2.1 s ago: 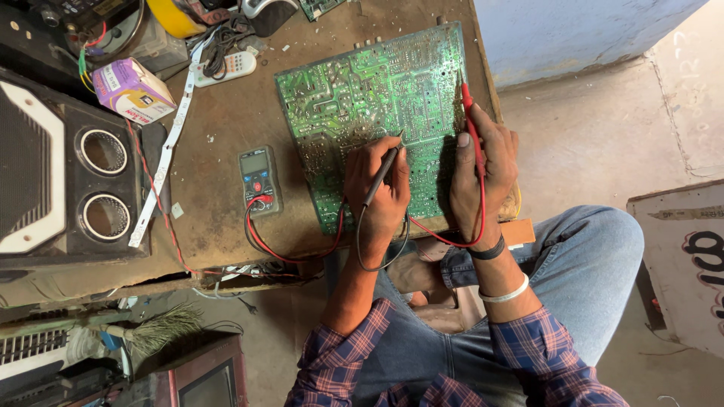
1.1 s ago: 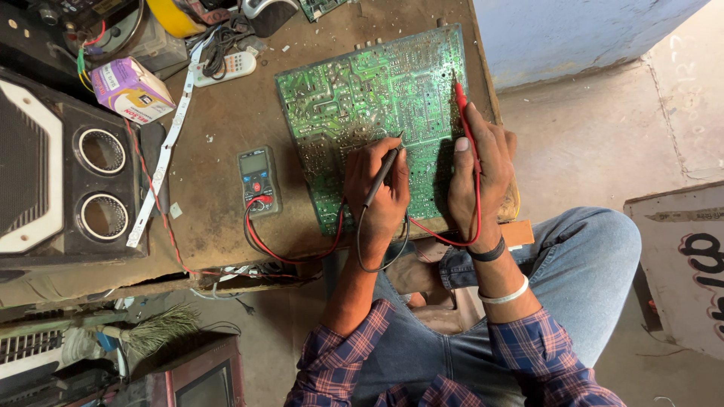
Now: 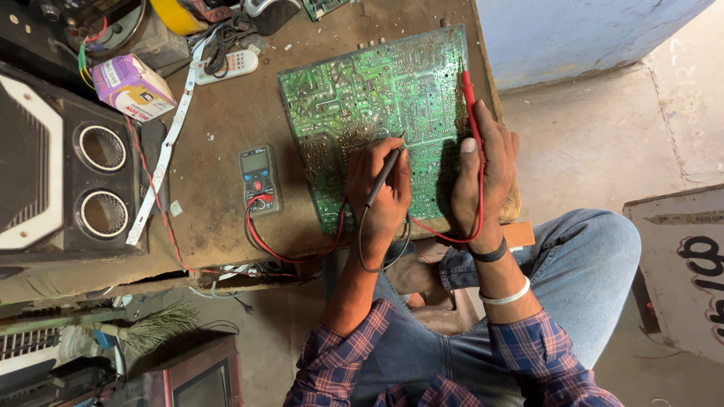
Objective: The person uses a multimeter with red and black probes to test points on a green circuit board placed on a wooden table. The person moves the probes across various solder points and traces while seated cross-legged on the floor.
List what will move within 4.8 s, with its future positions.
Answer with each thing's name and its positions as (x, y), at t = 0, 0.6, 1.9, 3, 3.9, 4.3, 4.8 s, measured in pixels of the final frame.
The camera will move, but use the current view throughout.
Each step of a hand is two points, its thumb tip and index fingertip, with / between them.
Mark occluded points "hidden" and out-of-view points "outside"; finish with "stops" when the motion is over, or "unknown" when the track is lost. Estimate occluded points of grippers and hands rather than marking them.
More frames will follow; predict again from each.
red multimeter probe: (472, 111) (467, 108) (471, 100) (472, 93) (474, 94) (474, 90) (482, 82)
right hand: (468, 137)/(481, 103) (466, 135)/(476, 102) (472, 134)/(481, 104) (478, 134)/(488, 102) (484, 136)/(489, 112) (481, 135)/(492, 107) (486, 137)/(500, 102)

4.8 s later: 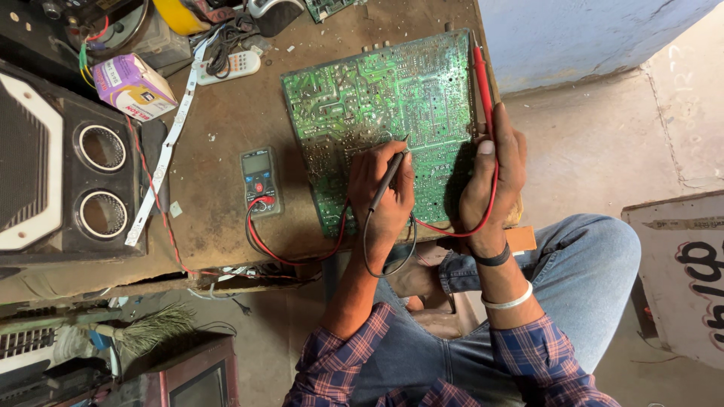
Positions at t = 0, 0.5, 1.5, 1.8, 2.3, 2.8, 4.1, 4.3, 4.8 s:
red multimeter probe: (484, 87) (474, 88) (469, 94) (469, 94) (476, 101) (461, 98) (448, 129) (452, 140) (443, 146)
right hand: (488, 141)/(502, 106) (484, 138)/(490, 110) (489, 142)/(487, 118) (487, 141)/(485, 119) (496, 145)/(496, 123) (482, 143)/(482, 120) (484, 158)/(481, 146) (467, 158)/(482, 161) (448, 158)/(450, 143)

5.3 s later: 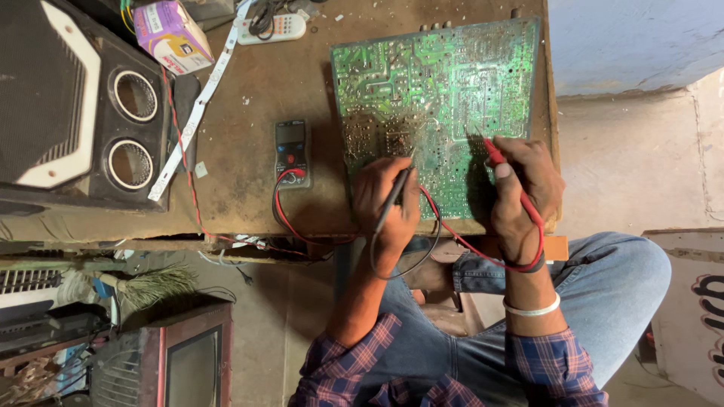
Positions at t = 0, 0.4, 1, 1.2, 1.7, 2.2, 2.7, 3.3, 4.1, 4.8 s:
red multimeter probe: (507, 174) (491, 191) (501, 192) (501, 192) (505, 191) (504, 188) (502, 187) (500, 191) (501, 186) (505, 188)
black multimeter probe: (394, 194) (406, 194) (409, 202) (410, 202) stops
left hand: (413, 168)/(406, 158) (421, 170)/(414, 159) (431, 172)/(418, 162) (431, 174)/(420, 163) stops
right hand: (500, 160)/(503, 142) (468, 172)/(468, 160) (477, 168)/(476, 162) (478, 167)/(479, 162) (480, 161)/(481, 160) (480, 161)/(480, 157) (479, 160)/(479, 157) (476, 164)/(477, 161) (479, 162)/(478, 156) (483, 164)/(483, 158)

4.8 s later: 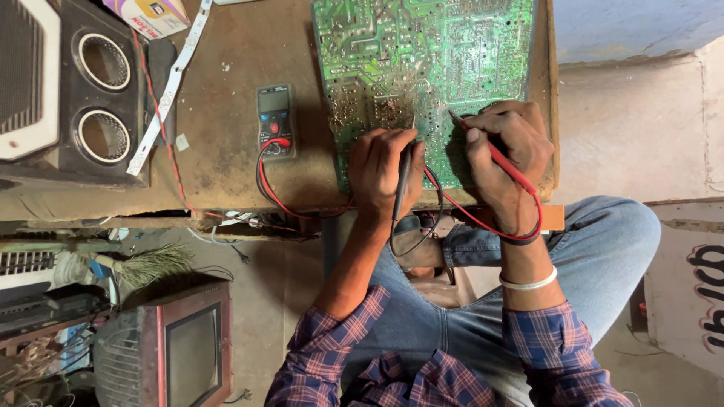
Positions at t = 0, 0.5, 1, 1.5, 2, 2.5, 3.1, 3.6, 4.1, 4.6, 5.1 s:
red multimeter probe: (498, 156) (500, 161) (497, 157) (495, 159) (497, 160) (495, 156) (479, 142) (463, 138) stops
right hand: (474, 131)/(474, 123) (476, 132)/(474, 124) (475, 133)/(474, 125) (472, 133)/(472, 127) (473, 132)/(471, 126) (468, 128)/(469, 119) (460, 130)/(472, 103) (439, 116)/(440, 101) (439, 125)/(439, 118) stops

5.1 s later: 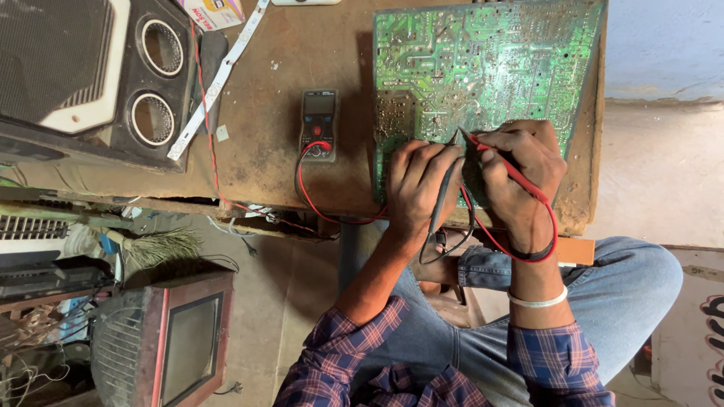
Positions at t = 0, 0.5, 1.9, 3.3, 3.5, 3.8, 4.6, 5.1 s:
left hand: (458, 159)/(456, 145) (458, 160)/(456, 146) (452, 162)/(449, 150) (447, 156)/(441, 148) stops

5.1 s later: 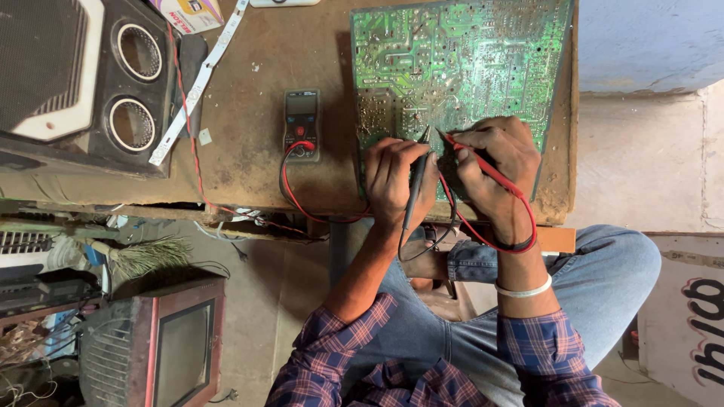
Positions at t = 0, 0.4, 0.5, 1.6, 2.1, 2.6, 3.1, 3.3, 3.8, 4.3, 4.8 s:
red multimeter probe: (483, 164) (488, 166) (484, 167) (491, 168) (496, 170) (496, 171) (496, 173) stops
right hand: (463, 152)/(461, 138) (462, 152)/(461, 140) (463, 153)/(461, 143) (467, 153)/(464, 146) (475, 156)/(469, 146) (474, 160)/(466, 149) (475, 160)/(467, 151) stops

